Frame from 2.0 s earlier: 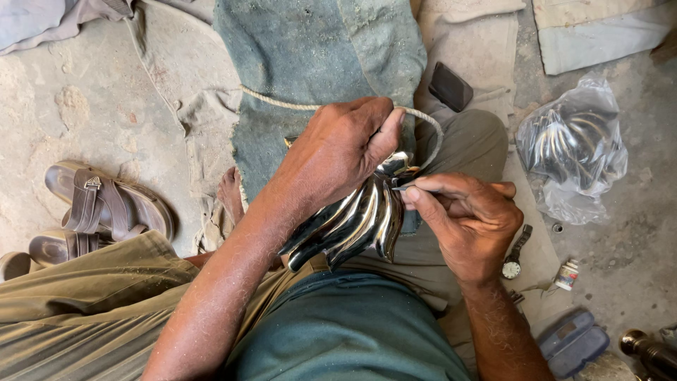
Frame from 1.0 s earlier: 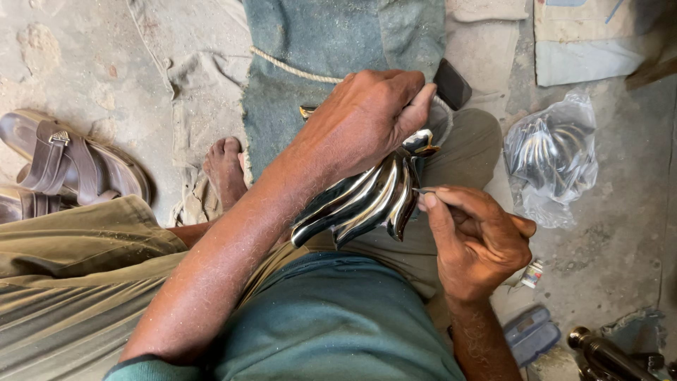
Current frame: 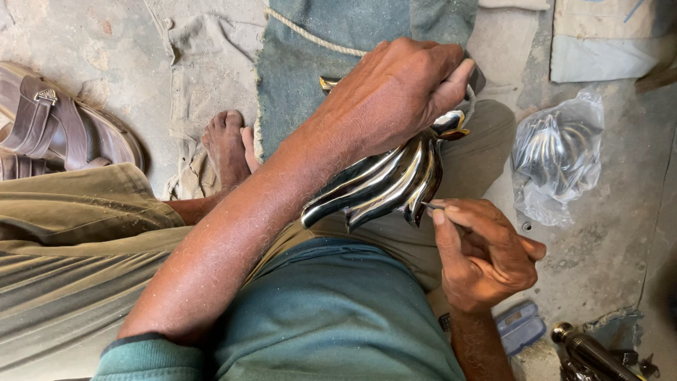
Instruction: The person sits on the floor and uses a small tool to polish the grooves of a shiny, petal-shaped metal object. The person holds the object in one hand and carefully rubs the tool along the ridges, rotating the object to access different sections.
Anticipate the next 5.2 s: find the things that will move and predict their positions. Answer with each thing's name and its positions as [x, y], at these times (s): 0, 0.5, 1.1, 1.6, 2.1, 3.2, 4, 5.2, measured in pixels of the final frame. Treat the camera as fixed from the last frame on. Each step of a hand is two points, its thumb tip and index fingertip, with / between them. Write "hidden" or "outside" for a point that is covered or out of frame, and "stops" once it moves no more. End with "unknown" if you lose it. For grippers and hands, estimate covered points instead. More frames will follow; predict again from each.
shiny petal-shaped metal ornament: [376, 169] [375, 170] [371, 165] [286, 113] [326, 134] [378, 106] [335, 101] [339, 98]
small wooden-handled polishing tool: [476, 224] [477, 228] [473, 207] [513, 209] [420, 201] outside [482, 118] [478, 95]
left hand: [471, 73]/[447, 82] [474, 74]/[451, 82] [457, 61]/[422, 85] outside outside/[278, 11] [385, 90]/[376, 63] outside outside/[299, 4]
right hand: [437, 211]/[451, 208] [435, 220]/[448, 217] [454, 204]/[456, 194] [484, 200]/[492, 197] [386, 203]/[403, 194] outside [441, 124]/[456, 108] [437, 91]/[453, 76]

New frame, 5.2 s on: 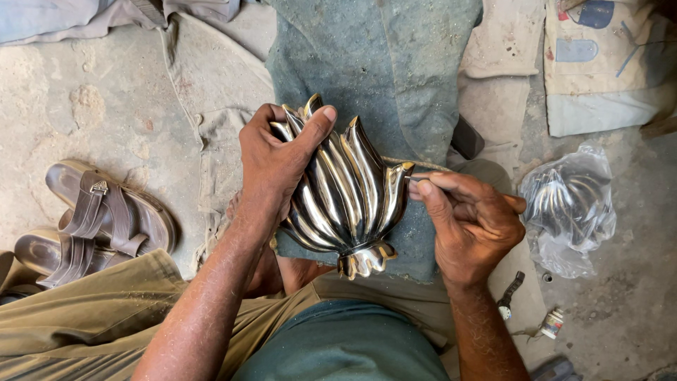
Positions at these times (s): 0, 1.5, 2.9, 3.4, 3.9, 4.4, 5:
small wooden-handled polishing tool: [463, 189] [443, 246] [473, 190] [472, 185] [470, 194] [467, 210] [457, 233]
left hand: [324, 114]/[304, 119] [325, 108]/[312, 118] [345, 114]/[311, 116] [346, 113]/[311, 115] [344, 114]/[311, 112] [341, 113]/[308, 115] [335, 115]/[308, 114]
right hand: [427, 185]/[439, 174] [414, 230]/[425, 229] [433, 182]/[441, 171] [432, 178]/[439, 167] [431, 187]/[438, 180] [431, 202]/[439, 194] [425, 220]/[432, 221]

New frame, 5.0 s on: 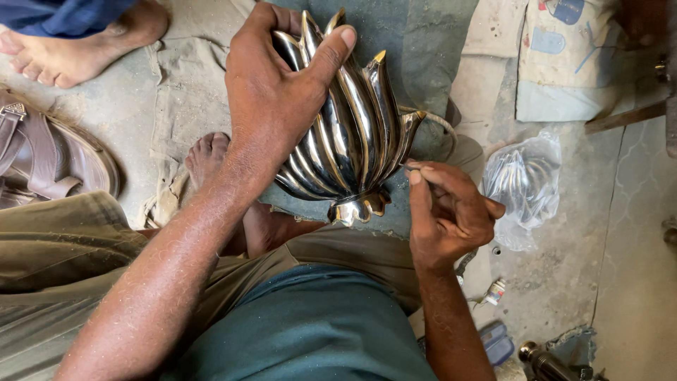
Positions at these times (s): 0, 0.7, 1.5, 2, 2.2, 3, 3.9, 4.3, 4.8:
shiny petal-shaped metal ornament: [338, 129] [339, 129] [352, 139] [353, 139] [352, 138] [344, 134] [341, 151] [355, 174] [355, 191]
small wooden-handled polishing tool: [451, 187] [454, 199] [480, 165] [481, 166] [480, 168] [488, 188] [479, 143] [452, 149] [454, 169]
left hand: [342, 40]/[307, 38] [347, 39]/[313, 34] [418, 86]/[393, 36] [425, 85]/[393, 36] [424, 83]/[394, 37] [405, 63]/[364, 27] [368, 80]/[341, 56] [359, 105]/[322, 77] [342, 144]/[308, 117]
right hand: [418, 174]/[427, 174] [426, 179]/[440, 180] [436, 175]/[450, 161] [435, 173]/[446, 161] [438, 175]/[449, 165] [450, 182]/[463, 178] [434, 140]/[447, 129] [418, 138]/[434, 127] [411, 151]/[425, 143]

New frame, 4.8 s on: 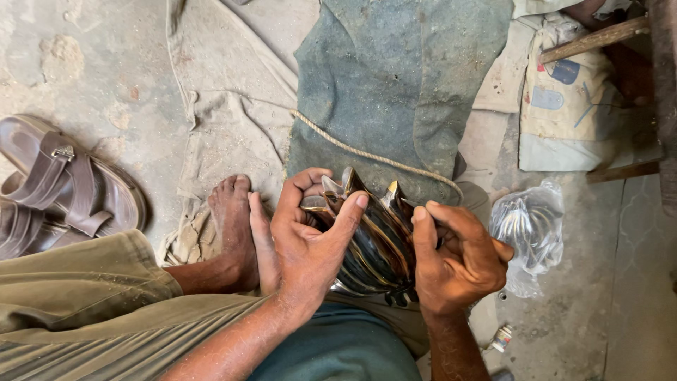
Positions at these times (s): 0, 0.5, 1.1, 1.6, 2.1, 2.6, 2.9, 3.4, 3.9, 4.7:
shiny petal-shaped metal ornament: [368, 243] [373, 242] [375, 241] [376, 241] [374, 239] [374, 232] [371, 232] stops
small wooden-handled polishing tool: [459, 229] [462, 229] [461, 229] [460, 230] [458, 230] [491, 244] [484, 246] [479, 236] [479, 234] [477, 248]
left hand: [358, 201]/[328, 174] [369, 200]/[338, 173] [373, 199]/[340, 172] [374, 198]/[342, 172] [374, 199]/[341, 171] [354, 182]/[327, 158] [366, 176]/[342, 151] [368, 174]/[347, 147] [366, 175]/[344, 148] [363, 169]/[341, 148]
right hand: [420, 209]/[433, 204] [431, 209]/[446, 204] [429, 210]/[440, 206] [426, 209]/[438, 206] [426, 213]/[436, 212] [459, 240]/[484, 228] [439, 239]/[458, 234] [436, 228]/[454, 221] [437, 228]/[454, 220] [435, 245]/[453, 239]

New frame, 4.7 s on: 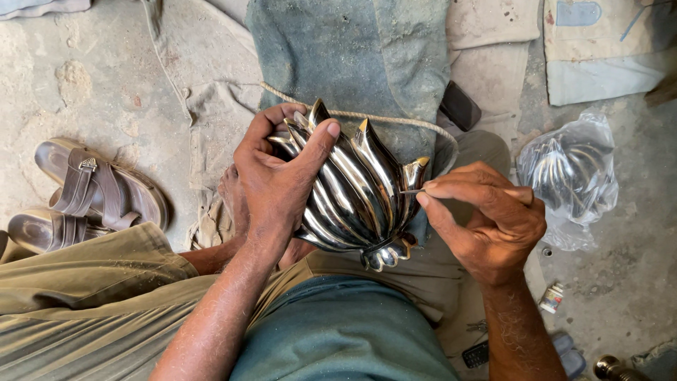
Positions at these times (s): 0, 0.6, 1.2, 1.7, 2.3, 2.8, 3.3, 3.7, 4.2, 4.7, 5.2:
shiny petal-shaped metal ornament: [351, 190] [352, 193] [365, 179] [356, 185] [353, 185] [353, 187] [357, 189] [362, 189] [361, 189] [361, 187] [356, 186]
small wooden-handled polishing tool: [467, 194] [467, 210] [463, 205] [459, 200] [464, 207] [463, 218] [482, 171] [467, 140] [461, 134] [460, 135] [462, 148]
left hand: [330, 127]/[308, 111] [335, 131]/[314, 114] [346, 121]/[319, 115] [343, 122]/[319, 117] [326, 118]/[306, 106] [326, 117]/[306, 106] [356, 122]/[326, 103] [364, 123]/[331, 105] [365, 122]/[331, 101] [364, 121]/[330, 104] [358, 118]/[328, 107]
right hand: [422, 198]/[437, 188] [433, 212]/[445, 205] [395, 191]/[405, 183] [427, 190]/[439, 184] [424, 203]/[437, 196] [424, 214]/[438, 209] [438, 174]/[454, 156] [421, 145]/[430, 131] [415, 145]/[422, 128] [416, 147]/[421, 133] [419, 161]/[421, 157]

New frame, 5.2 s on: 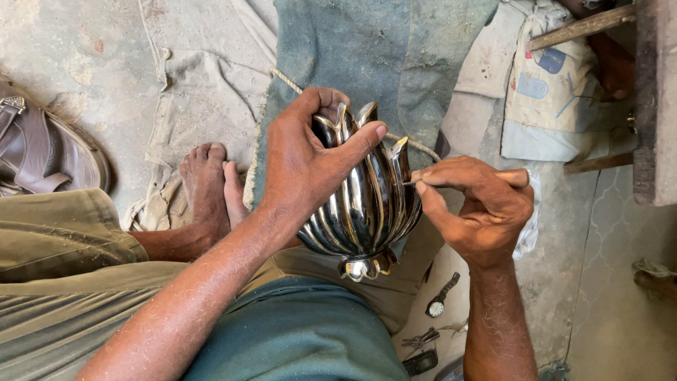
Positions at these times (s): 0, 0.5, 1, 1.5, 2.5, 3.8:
small wooden-handled polishing tool: [465, 180] [465, 210] [465, 205] [466, 202] [460, 221] [453, 238]
right hand: [422, 183]/[429, 180] [424, 203]/[435, 196] [423, 199]/[435, 189] [423, 198]/[434, 188] [422, 207]/[434, 204] [416, 224]/[429, 221]

